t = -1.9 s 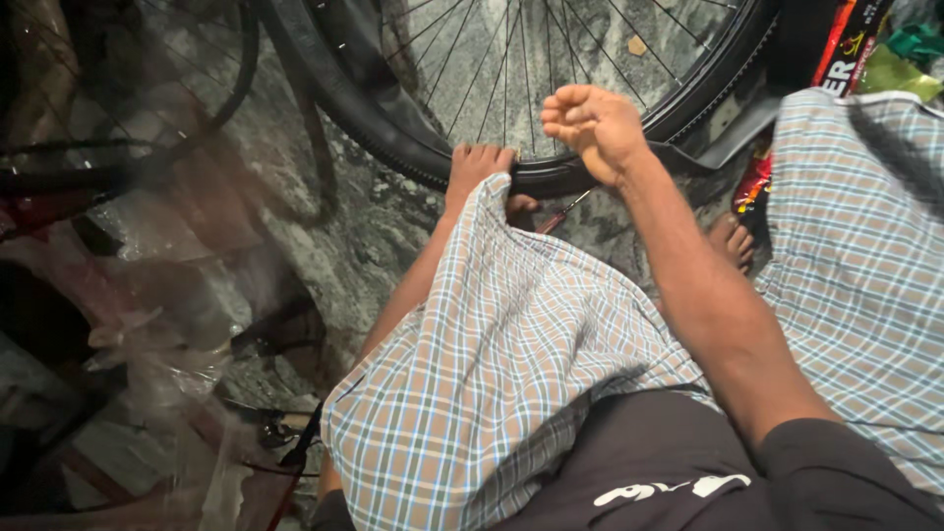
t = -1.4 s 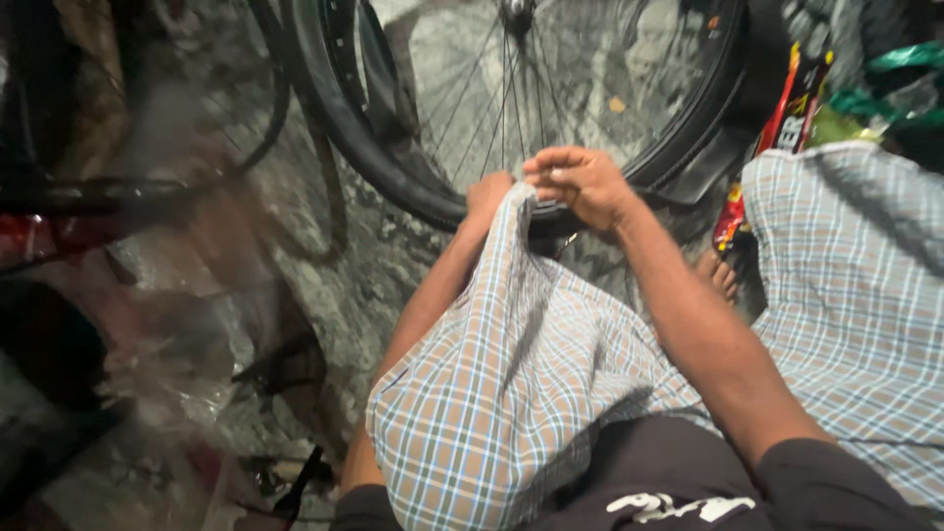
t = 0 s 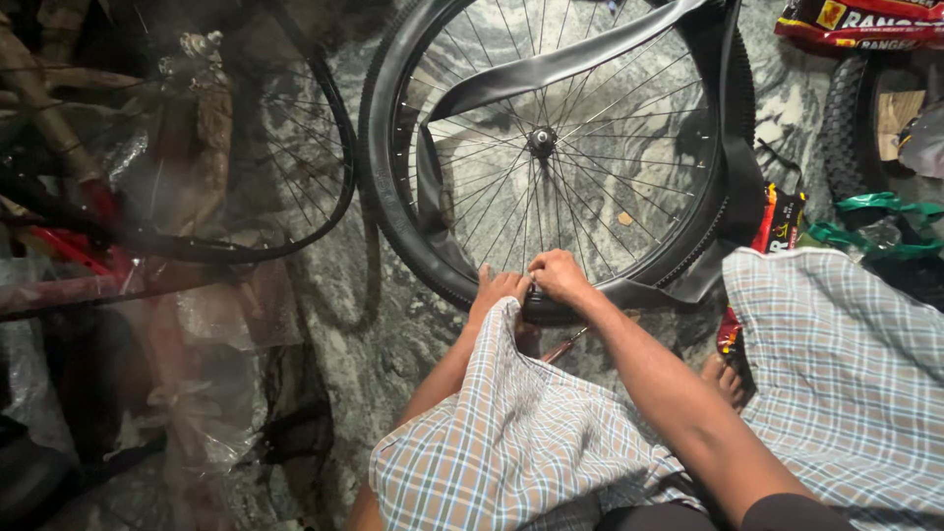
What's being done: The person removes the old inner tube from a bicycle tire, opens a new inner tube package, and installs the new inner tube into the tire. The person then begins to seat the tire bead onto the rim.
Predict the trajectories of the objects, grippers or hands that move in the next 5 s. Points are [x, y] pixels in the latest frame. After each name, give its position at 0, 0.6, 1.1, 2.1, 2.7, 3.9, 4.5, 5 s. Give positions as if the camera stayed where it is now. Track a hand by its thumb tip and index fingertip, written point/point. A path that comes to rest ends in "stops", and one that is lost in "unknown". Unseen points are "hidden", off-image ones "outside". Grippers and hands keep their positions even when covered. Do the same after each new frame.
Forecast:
spoked bicycle wheel with black tire: [543, 142] [536, 143] [536, 144] [534, 144] [536, 153] [538, 167] stops
left hand: [536, 331]/[528, 279] [533, 307]/[524, 292] [532, 323]/[521, 294] [529, 330]/[523, 292] [526, 327]/[524, 292] [511, 283]/[512, 276] stops
right hand: [532, 277]/[532, 271] [533, 286]/[529, 282] [530, 285]/[534, 286] [527, 285]/[533, 281] [525, 285]/[533, 280] [521, 265]/[521, 260] stops

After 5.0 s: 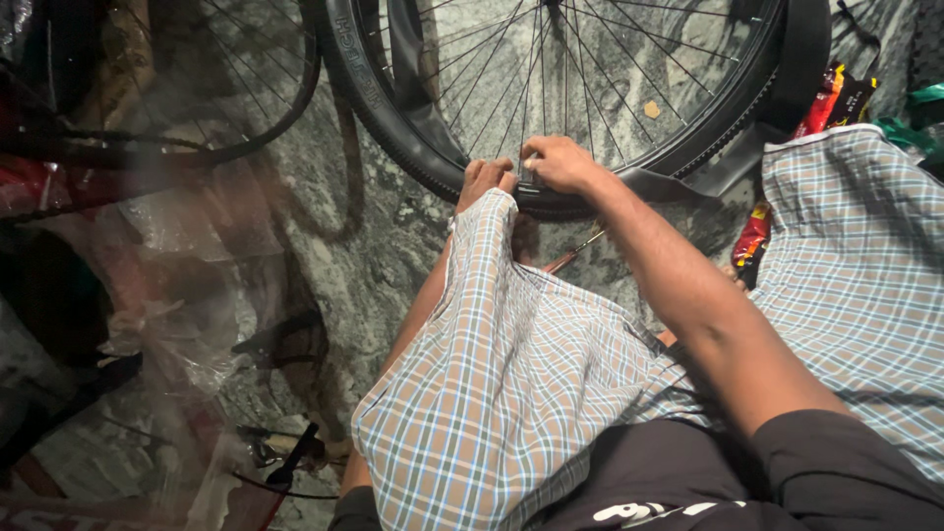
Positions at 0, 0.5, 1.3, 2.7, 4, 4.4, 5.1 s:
right hand: [528, 165]/[522, 153] [554, 132]/[552, 123] [570, 159]/[557, 148] [532, 175]/[530, 174] [521, 169]/[531, 165] stops

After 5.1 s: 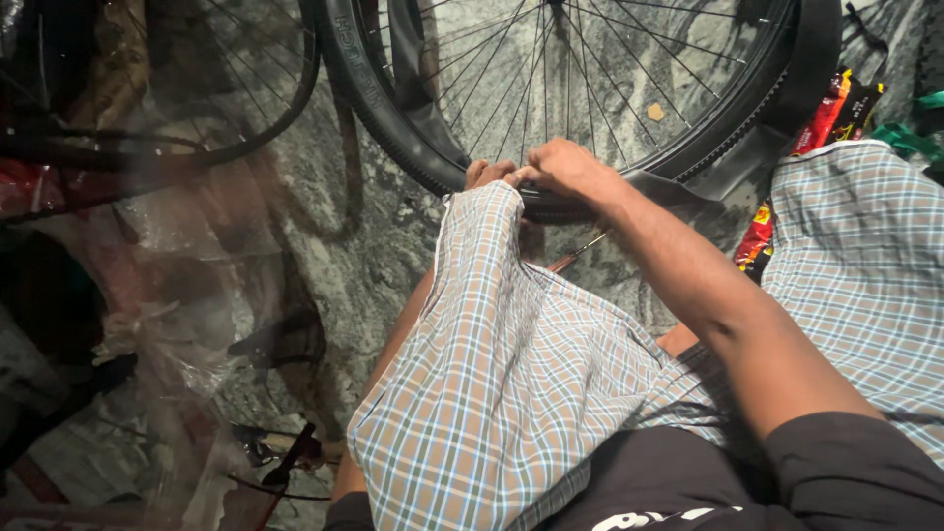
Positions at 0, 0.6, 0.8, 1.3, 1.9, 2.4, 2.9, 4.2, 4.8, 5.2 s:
spoked bicycle wheel with black tire: [558, 37] [556, 45] [556, 46] [557, 50] [558, 54] [554, 66] [560, 71] [571, 75] [568, 78] [585, 72]
black rubber inner tube: [726, 177] [725, 180] [727, 184] [697, 162] [625, 92] [683, 117] [685, 118] [676, 117] [669, 122] [701, 111]
left hand: [514, 192]/[519, 176] [498, 186]/[497, 172] [470, 190]/[472, 164] [510, 203]/[515, 187] [503, 202]/[507, 184] [514, 208]/[518, 190] [502, 203]/[505, 175] [499, 195]/[510, 182] [492, 199]/[486, 182] [505, 170]/[503, 159]
right hand: [523, 175]/[535, 170] [519, 172]/[519, 165] [542, 180]/[537, 163] [766, 68]/[787, 38] [614, 122]/[603, 85] [576, 179]/[561, 156] [555, 186]/[534, 176] [586, 198]/[577, 175] [543, 195]/[544, 170] [566, 152]/[553, 151]

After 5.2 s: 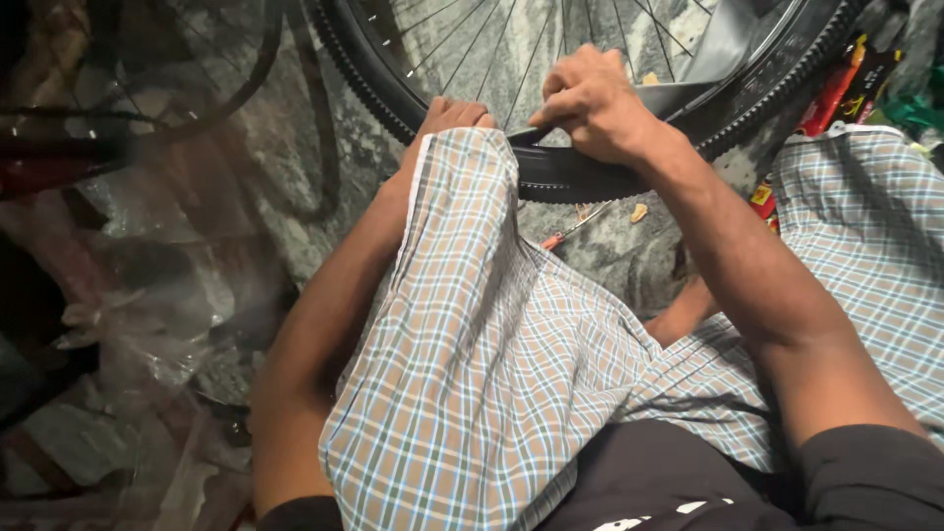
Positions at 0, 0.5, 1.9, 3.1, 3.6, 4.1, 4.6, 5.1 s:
black rubber inner tube: [701, 81] [709, 49] [697, 98] [719, 111] [696, 109] [671, 108] [666, 54] [658, 78]
left hand: [489, 147]/[487, 135] [479, 155]/[469, 151] [505, 173]/[512, 148] [515, 174]/[512, 170] [482, 159]/[485, 145] [480, 160]/[481, 153] [475, 156]/[479, 149] [490, 169]/[503, 140]
right hand: [555, 126]/[541, 125] [520, 175]/[507, 155] [558, 147]/[540, 141] [544, 186]/[542, 163] unknown

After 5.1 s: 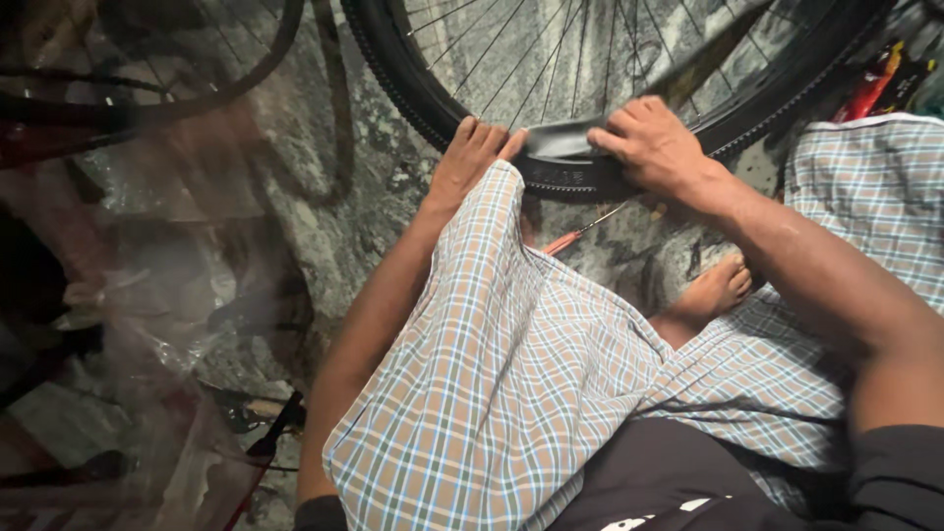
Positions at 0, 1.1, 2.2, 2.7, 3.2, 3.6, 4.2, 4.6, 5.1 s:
black rubber inner tube: [686, 77] [719, 64] [733, 114] [735, 119] [737, 123] [744, 87] [721, 97] [723, 103] [719, 108]
left hand: [505, 163]/[520, 133] [535, 163]/[533, 158] [517, 158]/[519, 148] [513, 160]/[514, 154] [499, 154]/[499, 146] [503, 163]/[518, 134] [514, 165]/[514, 155] [481, 146]/[480, 134] [530, 189]/[537, 160]
right hand: [619, 157]/[595, 138] [570, 196]/[559, 167] [564, 171]/[577, 136] [561, 200]/[586, 177] [586, 175]/[578, 157] [576, 167]/[573, 149] [567, 188]/[560, 175] [579, 180]/[570, 161] [566, 188]/[566, 163]

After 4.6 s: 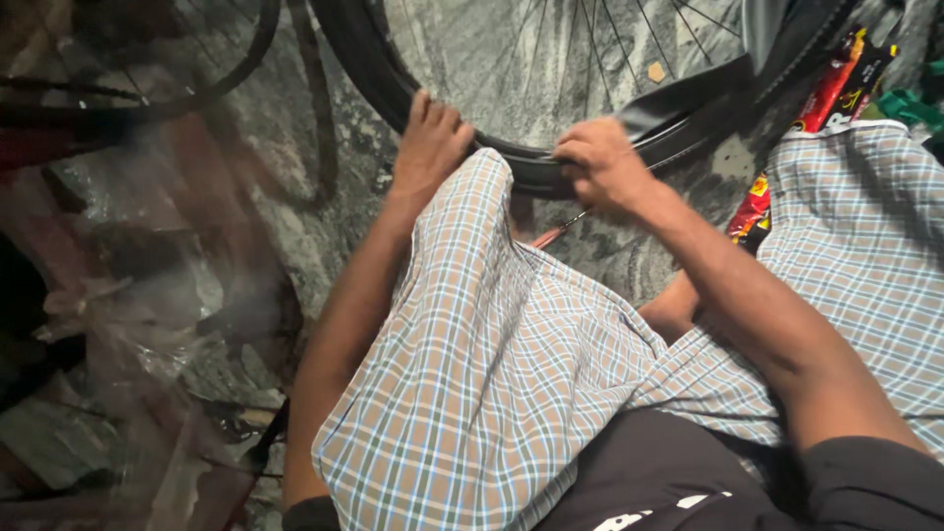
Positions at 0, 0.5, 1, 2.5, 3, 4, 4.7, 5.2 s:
black rubber inner tube: [701, 91] [697, 97] [702, 87] [683, 71] [682, 74] [710, 64] [709, 74] [701, 78]
left hand: [465, 143]/[464, 131] [515, 183]/[521, 155] [507, 172]/[505, 160] [477, 158]/[494, 122] [487, 158]/[496, 133] [491, 144]/[490, 129] [512, 188]/[526, 150] [522, 195]/[520, 162]
right hand: [563, 173]/[554, 155] [551, 181]/[550, 156] [543, 194]/[546, 167] [537, 163]/[536, 133] [533, 151]/[537, 157] [570, 175]/[569, 139] [578, 201]/[557, 151] [548, 190]/[548, 170]

